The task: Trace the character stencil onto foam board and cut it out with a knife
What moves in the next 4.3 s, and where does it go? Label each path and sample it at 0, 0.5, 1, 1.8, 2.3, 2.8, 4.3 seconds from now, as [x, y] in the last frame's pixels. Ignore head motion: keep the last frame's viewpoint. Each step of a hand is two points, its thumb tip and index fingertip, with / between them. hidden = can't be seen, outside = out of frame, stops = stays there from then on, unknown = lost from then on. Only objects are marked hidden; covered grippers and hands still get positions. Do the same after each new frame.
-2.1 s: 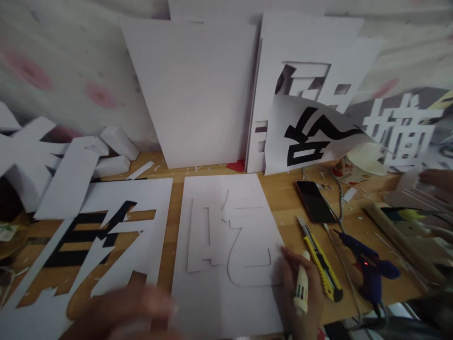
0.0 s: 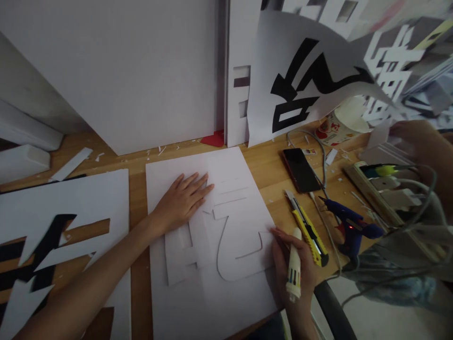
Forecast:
cream multicolor ballpoint pen: [294, 266] [305, 269] [331, 288] [225, 232] [224, 236] hidden [216, 232]
right hand: [273, 243]/[279, 237] [283, 244]/[291, 241] [331, 262]/[318, 249] [204, 218]/[212, 224] [207, 224]/[210, 220] unknown

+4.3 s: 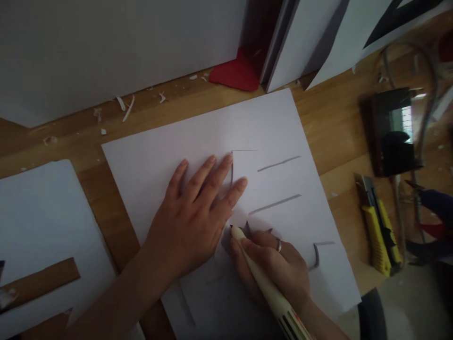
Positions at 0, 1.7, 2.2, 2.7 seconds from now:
cream multicolor ballpoint pen: [271, 290] hidden [273, 295] [317, 296]

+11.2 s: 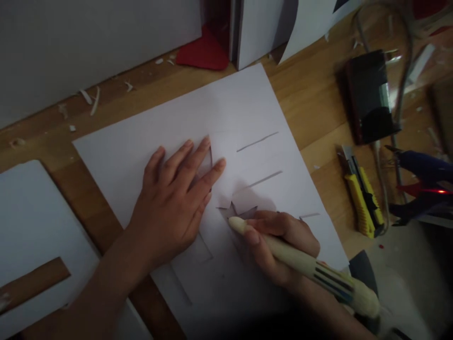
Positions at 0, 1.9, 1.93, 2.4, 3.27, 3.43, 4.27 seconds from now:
cream multicolor ballpoint pen: [301, 263] [261, 246] [261, 245] [258, 246] [273, 276] [277, 289] [296, 326]
left hand: [206, 193]/[223, 164] [212, 191]/[224, 162] [212, 191]/[224, 162] [210, 193]/[223, 162] [222, 200]/[225, 162] [223, 200]/[223, 162] [219, 197]/[226, 166]
right hand: [246, 224]/[250, 235] [226, 212]/[228, 222] [227, 211]/[228, 223] [230, 215]/[233, 231] [238, 241]/[239, 257] [240, 247]/[240, 263] [249, 269]/[253, 296]

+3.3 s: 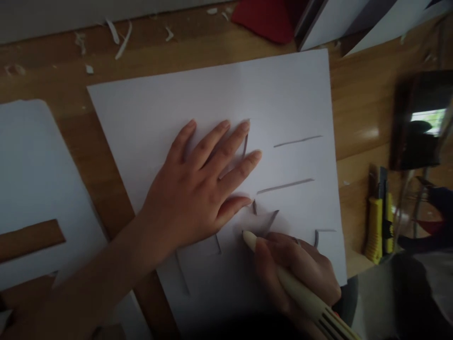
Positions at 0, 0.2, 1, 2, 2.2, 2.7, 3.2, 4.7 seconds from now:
cream multicolor ballpoint pen: [300, 292] [301, 306] outside outside outside outside outside outside
left hand: [246, 196]/[261, 156] [248, 197]/[259, 155] [251, 193]/[263, 160] [251, 208]/[259, 159] [251, 217]/[261, 158] [245, 251]/[263, 156] [236, 244]/[264, 175] [231, 255]/[263, 186]
right hand: [258, 244]/[259, 261] [259, 250]/[258, 268] [260, 274]/[264, 304] [263, 281]/[278, 323] [275, 294]/[284, 331] [258, 302]/[268, 320] [241, 307]/[244, 316] [237, 300]/[240, 313]

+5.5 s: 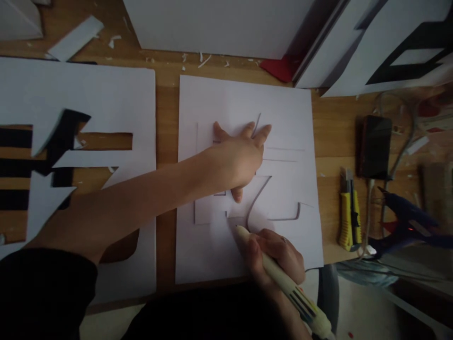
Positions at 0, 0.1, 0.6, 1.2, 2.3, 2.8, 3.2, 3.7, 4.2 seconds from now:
cream multicolor ballpoint pen: [282, 280] [282, 280] [264, 263] [271, 263] [283, 263] [285, 264] [290, 261] [287, 261] [302, 262]
left hand: [234, 200]/[264, 157] [234, 200]/[268, 154] [235, 199]/[261, 154] [237, 198]/[272, 148] [235, 198]/[265, 147] [235, 197]/[264, 148] [235, 198]/[263, 151] [235, 197]/[267, 150] [242, 197]/[268, 145]
right hand: [249, 233]/[250, 242] [249, 234]/[249, 244] [237, 224]/[239, 233] [244, 221]/[245, 232] [253, 221]/[258, 239] [253, 221]/[259, 238] [258, 223]/[264, 240] [255, 221]/[261, 239] [268, 224]/[273, 243]

